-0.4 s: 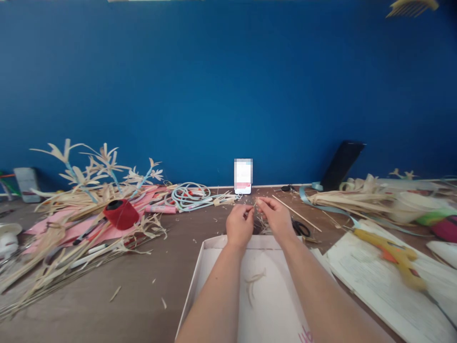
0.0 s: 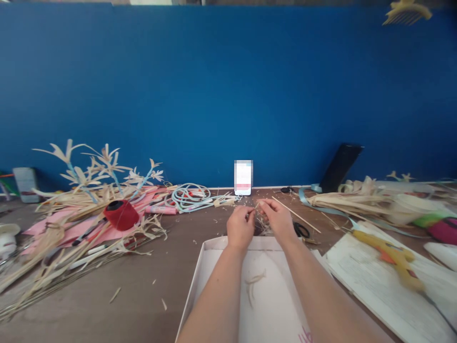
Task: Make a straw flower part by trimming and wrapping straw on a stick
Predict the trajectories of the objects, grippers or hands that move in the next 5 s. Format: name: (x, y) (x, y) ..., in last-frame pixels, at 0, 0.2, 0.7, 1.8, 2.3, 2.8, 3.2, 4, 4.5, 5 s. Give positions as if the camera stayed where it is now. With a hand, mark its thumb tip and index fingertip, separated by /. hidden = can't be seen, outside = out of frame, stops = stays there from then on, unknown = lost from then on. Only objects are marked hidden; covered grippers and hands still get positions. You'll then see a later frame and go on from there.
right hand: (261, 202)/(259, 201) (261, 202)/(258, 201) (262, 202)/(258, 202) (261, 201)/(259, 205) (261, 202)/(260, 207) (262, 202)/(263, 210) (262, 201)/(263, 210) (257, 206)/(257, 205) (259, 206)/(260, 204) (262, 203)/(258, 200)

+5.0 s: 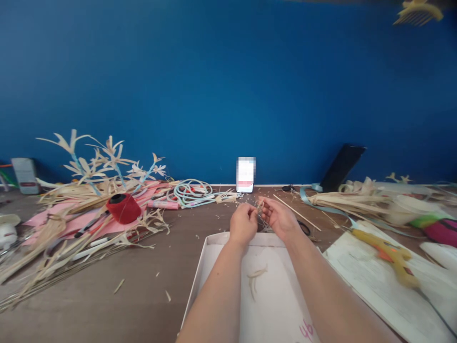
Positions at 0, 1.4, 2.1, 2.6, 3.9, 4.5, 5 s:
left hand: (255, 212)/(256, 214) (257, 206)/(258, 204) (255, 204)/(253, 204) (257, 205)/(255, 205) (258, 207)/(258, 205) (257, 207)/(257, 206) (257, 206)/(258, 211)
right hand: (266, 200)/(261, 197) (260, 201)/(259, 203) (261, 202)/(264, 188) stops

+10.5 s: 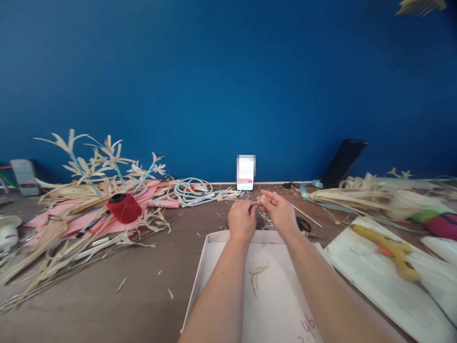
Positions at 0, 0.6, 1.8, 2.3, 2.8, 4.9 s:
yellow hot glue gun: (391, 247) (391, 247) (391, 247) (391, 247) (391, 247) (403, 222)
right hand: (260, 198)/(261, 191) (259, 199)/(259, 191) (259, 201)/(259, 193) (261, 199)/(259, 193) (262, 198)/(260, 192) (391, 236)/(387, 235)

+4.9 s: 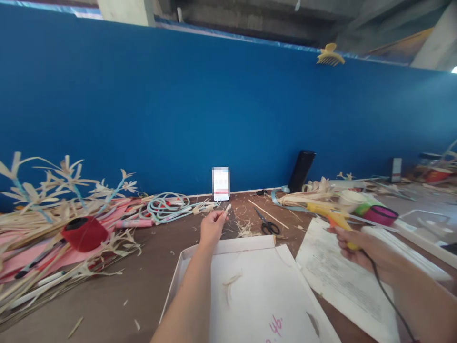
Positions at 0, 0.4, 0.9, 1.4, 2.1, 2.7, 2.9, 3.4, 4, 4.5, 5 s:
yellow hot glue gun: (336, 218) (290, 200) (255, 210) (252, 214) (250, 214) (250, 215) (250, 215) (250, 215) (250, 215) (251, 215) (289, 225)
right hand: (333, 230)/(332, 230) (287, 215)/(284, 209) (249, 226)/(249, 222) (248, 230)/(248, 227) (248, 229)/(248, 228) (248, 230)/(249, 230) (248, 230)/(249, 230) (248, 230)/(251, 231) (248, 228)/(253, 232) (248, 227)/(250, 228) unknown

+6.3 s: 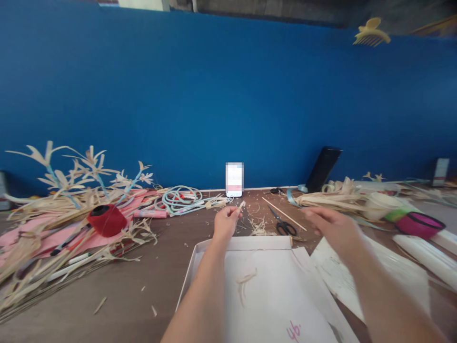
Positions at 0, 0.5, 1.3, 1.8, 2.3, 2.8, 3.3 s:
small pale straw piece: (242, 205) (243, 203) (249, 204) stops
right hand: (307, 212)/(304, 210) (248, 204)/(245, 207) (248, 205)/(247, 207) (251, 206)/(248, 208) stops

